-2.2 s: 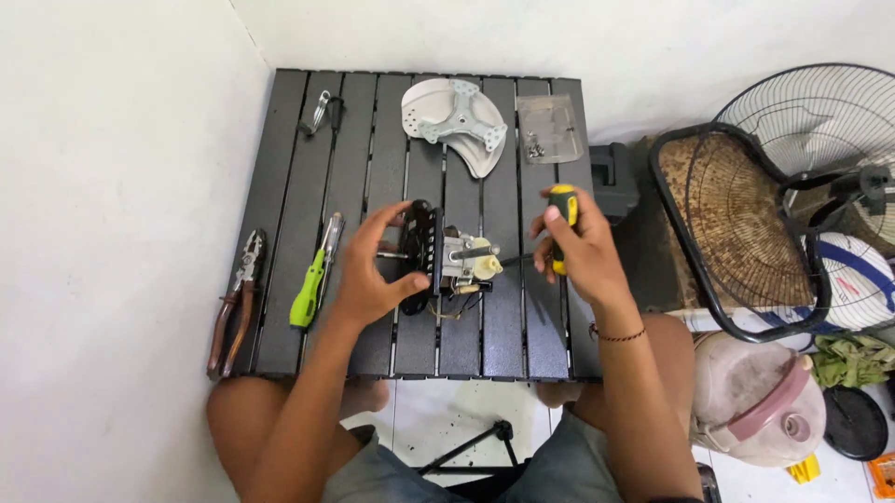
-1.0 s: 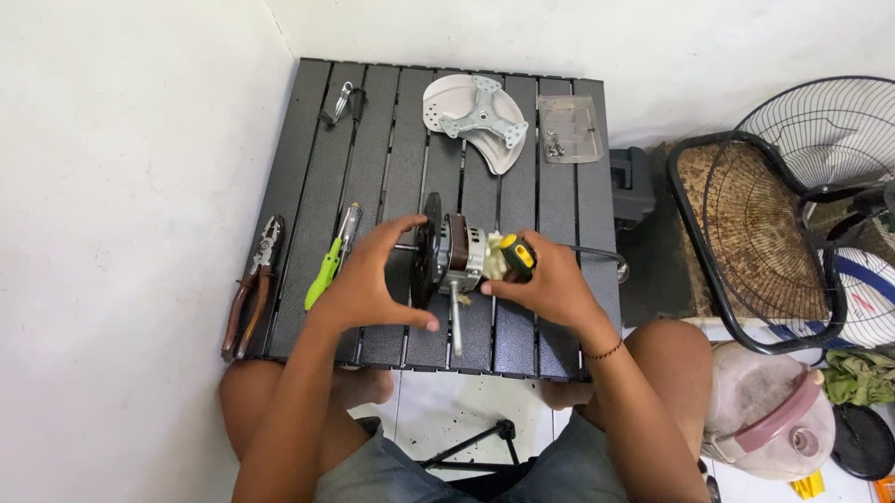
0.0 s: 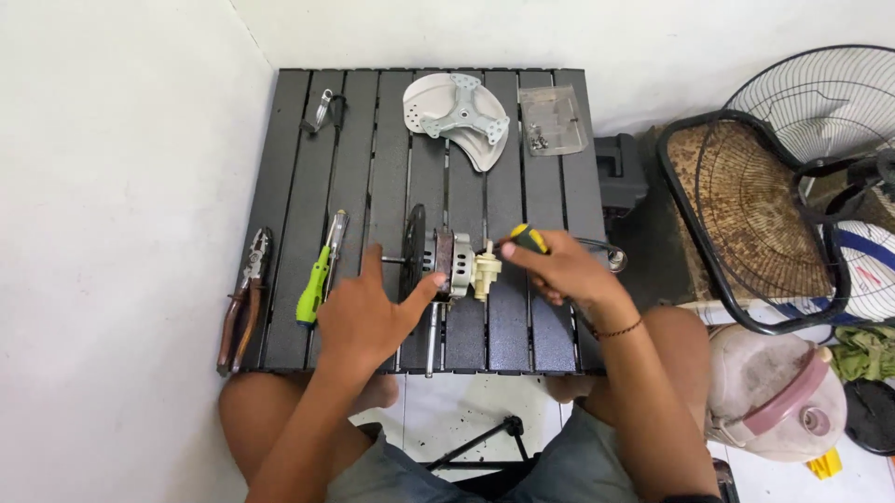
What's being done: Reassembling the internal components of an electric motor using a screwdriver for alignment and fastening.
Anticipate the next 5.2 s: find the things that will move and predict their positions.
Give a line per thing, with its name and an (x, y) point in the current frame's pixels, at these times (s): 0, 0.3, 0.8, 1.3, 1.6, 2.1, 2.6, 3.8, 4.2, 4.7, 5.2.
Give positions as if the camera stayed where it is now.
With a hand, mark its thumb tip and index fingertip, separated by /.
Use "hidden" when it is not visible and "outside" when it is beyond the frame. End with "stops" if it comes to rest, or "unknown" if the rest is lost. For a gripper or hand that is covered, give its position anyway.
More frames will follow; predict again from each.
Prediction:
electric fan motor with cream gearbox: (447, 263) (447, 262) (443, 259) stops
yellow and dark green screwdriver: (527, 240) (514, 252) (532, 242) (599, 216) (577, 220) (582, 214) (502, 279) (563, 223) (559, 224) (554, 225) (564, 236)
small black capacitor with wires: hidden hidden hidden (491, 262) (485, 298) (483, 294) (459, 304) (446, 304) stops
left hand: (437, 274)/(375, 249) (435, 280)/(411, 250) (420, 250)/(407, 241) (382, 245)/(397, 274) (388, 216)/(394, 262) (413, 215)/(408, 252) (386, 221)/(395, 194) (471, 317)/(431, 237) (471, 314)/(431, 237) (473, 313)/(431, 236) (482, 311)/(436, 237)
right hand: (505, 249)/(504, 254) (488, 269)/(509, 281) (503, 245)/(502, 241) (623, 176)/(582, 179) (599, 187)/(566, 185) (612, 195)/(594, 175) (469, 303)/(466, 267) (583, 205)/(604, 179) (579, 205)/(600, 180) (571, 204)/(589, 184) (617, 201)/(597, 207)

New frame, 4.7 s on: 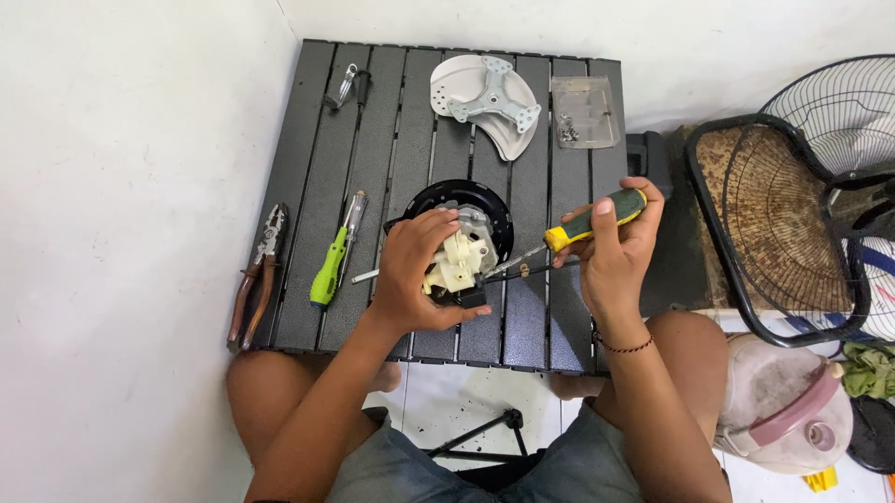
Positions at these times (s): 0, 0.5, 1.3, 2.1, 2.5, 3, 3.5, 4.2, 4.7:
small black capacitor with wires: (471, 298) (474, 299) (477, 308) (477, 309) (479, 308) (488, 308) stops
left hand: (498, 309)/(461, 226) (507, 308)/(466, 228) (504, 314)/(471, 237) (508, 312)/(473, 238) (504, 309)/(461, 238) (512, 301)/(488, 286) (510, 287)/(488, 285) (516, 293)/(490, 288) (499, 304)/(488, 288)
right hand: (609, 203)/(628, 184) (659, 203)/(635, 209) (683, 212)/(631, 193) (677, 207)/(631, 197) (683, 205)/(636, 194) (674, 204)/(634, 195) (665, 198)/(629, 186) (671, 208)/(627, 197) (671, 210)/(629, 200)

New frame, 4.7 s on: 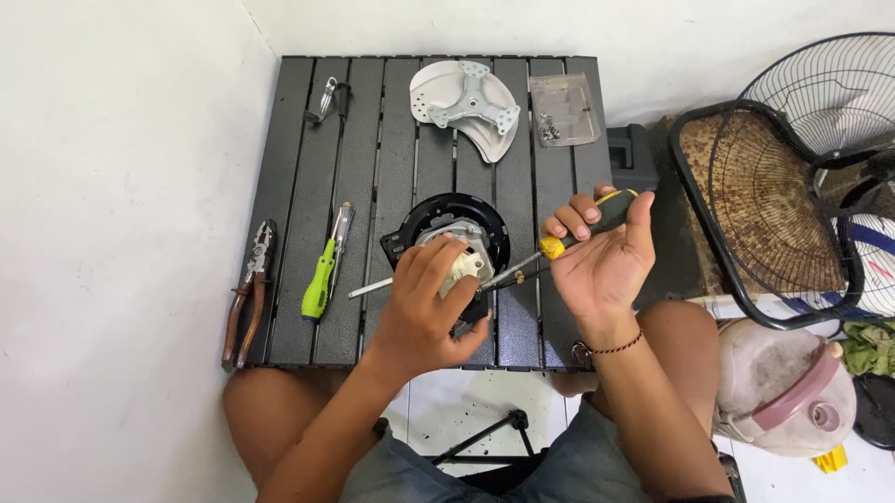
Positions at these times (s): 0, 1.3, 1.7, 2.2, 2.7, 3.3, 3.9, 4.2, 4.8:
yellow and dark green screwdriver: (585, 226) (643, 257) (636, 275) (681, 288) (544, 309) (610, 282) (643, 209) (644, 210) (651, 201)
small black capacitor with wires: (475, 310) (492, 312) (491, 311) (488, 317) (486, 332) (503, 285) (355, 77) (370, 82) (373, 84)
left hand: (488, 304)/(475, 288) (514, 313)/(489, 290) (512, 305)/(483, 302) (509, 314)/(485, 308) (507, 337)/(474, 320) (499, 298)/(492, 280) (366, 76)/(355, 84) (367, 86)/(359, 97) (411, 173)/(402, 158)
right hand: (651, 198)/(609, 191) (753, 256)/(680, 229) (745, 293)/(672, 255) (804, 310)/(725, 261) (500, 333)/(493, 317) (555, 297)/(545, 251) (597, 205)/(602, 191) (596, 199)/(601, 185) (625, 193)/(638, 164)

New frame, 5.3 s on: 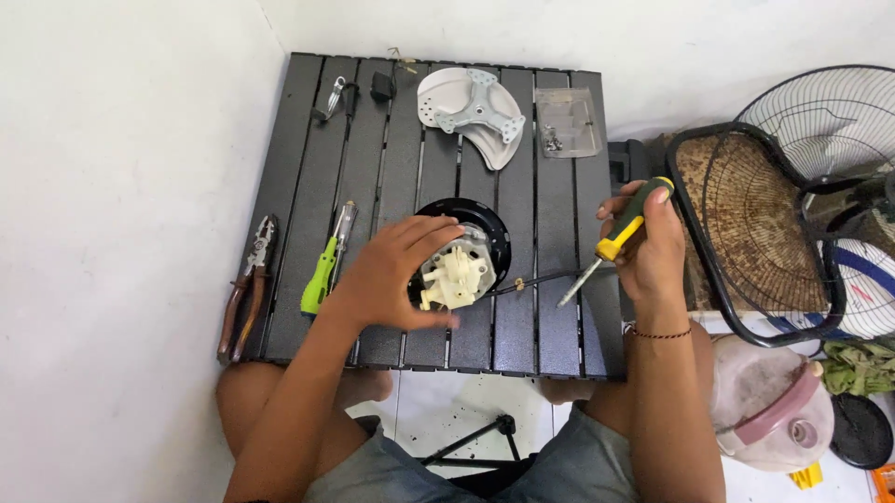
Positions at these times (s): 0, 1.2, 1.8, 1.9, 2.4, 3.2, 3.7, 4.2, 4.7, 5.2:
yellow and dark green screwdriver: (628, 224) (624, 219) (628, 218) (629, 219) (627, 219) (615, 294) (601, 297) (671, 222) (662, 221) (641, 276)
left hand: (462, 329)/(466, 227) (400, 247)/(410, 213) (464, 334)/(463, 225) (477, 311)/(465, 220) (494, 295)/(461, 227) (490, 297)/(470, 224) (498, 308)/(474, 223) (378, 223)/(380, 228) (420, 256)/(394, 260) (409, 230)/(409, 221)
right hand: (667, 189)/(628, 190) (659, 189)/(631, 201) (664, 189)/(634, 200) (666, 190)/(634, 199) (667, 190)/(636, 199) (640, 313)/(650, 277) (617, 324)/(632, 282) (717, 200)/(690, 213) (708, 196)/(680, 212) (650, 261)/(658, 248)

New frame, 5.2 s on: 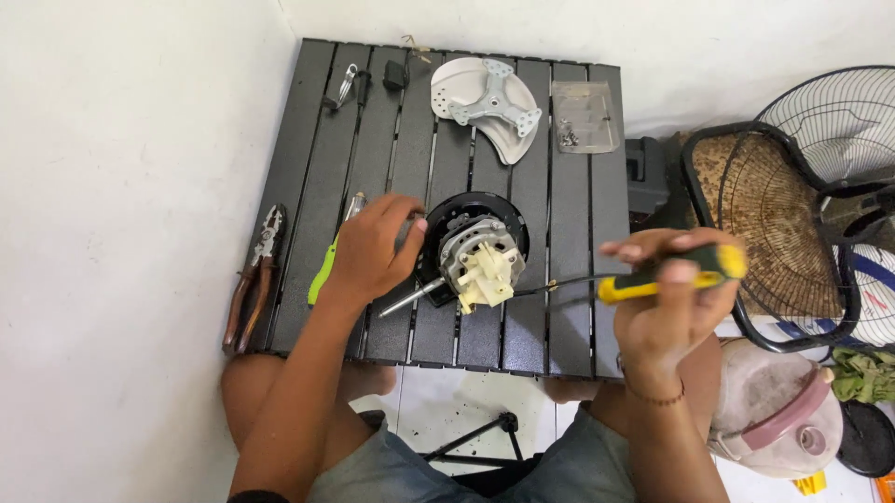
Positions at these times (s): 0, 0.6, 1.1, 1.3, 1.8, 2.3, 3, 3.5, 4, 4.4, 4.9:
yellow and dark green screwdriver: (664, 275) (559, 252) (557, 253) (557, 252) (557, 254) (556, 254) (553, 255) (555, 250) (555, 253) (555, 254) (554, 246)
left hand: (421, 222)/(420, 212) (469, 276)/(463, 281) (469, 309)/(461, 324) (476, 309)/(460, 329) (463, 311)/(450, 305) (472, 306)/(458, 300) (477, 311)/(473, 330) (476, 307)/(480, 323) (475, 312)/(481, 322) (467, 296)/(448, 300) (476, 303)/(461, 310)
right hand: (676, 260)/(684, 247) (516, 249)/(518, 245) (515, 252)/(516, 247) (514, 252)/(516, 249) (512, 254)/(514, 250) (512, 254)/(514, 248) (511, 255)/(512, 247) (508, 254)/(511, 251) (508, 257)/(510, 252) (508, 254)/(508, 241) (507, 248)/(510, 249)

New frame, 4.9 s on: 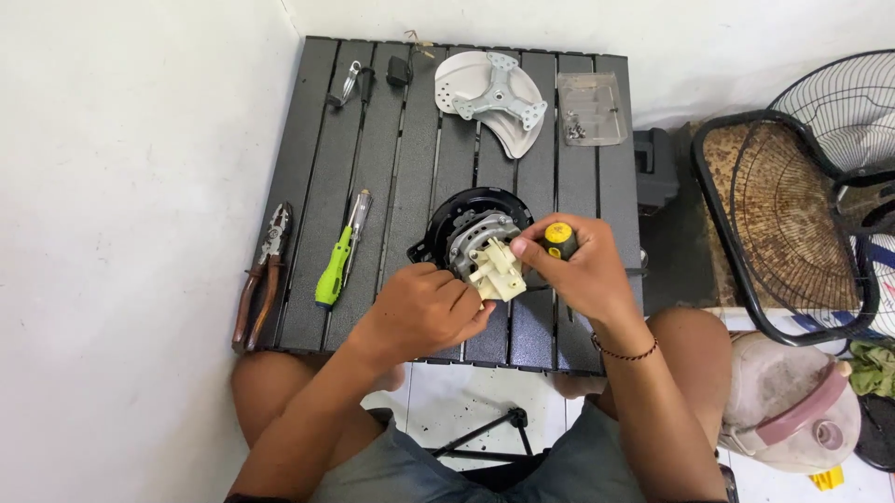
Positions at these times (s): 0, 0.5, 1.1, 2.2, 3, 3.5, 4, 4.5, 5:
electric fan motor with cream gearbox: (485, 246) (488, 247) (497, 247) (490, 243) (486, 246) (485, 244) (482, 240) (482, 241) (466, 211)
yellow and dark green screwdriver: (559, 240) (602, 238) (559, 243) (552, 222) stops
left hand: (482, 299)/(467, 306) (440, 240)/(420, 257) (487, 270)/(473, 222) (477, 272)/(464, 215) (483, 269)/(451, 228) (491, 283)/(461, 229) (486, 273)/(454, 223) (483, 276)/(455, 227) (479, 234)/(436, 246)
right hand: (512, 243)/(516, 244) (593, 214)/(594, 188) (559, 208)/(560, 244) (532, 250)/(527, 272) (529, 278)/(523, 279) (523, 269)/(525, 285) (525, 263)/(528, 282) (524, 264)/(534, 286) (508, 280)/(499, 282)

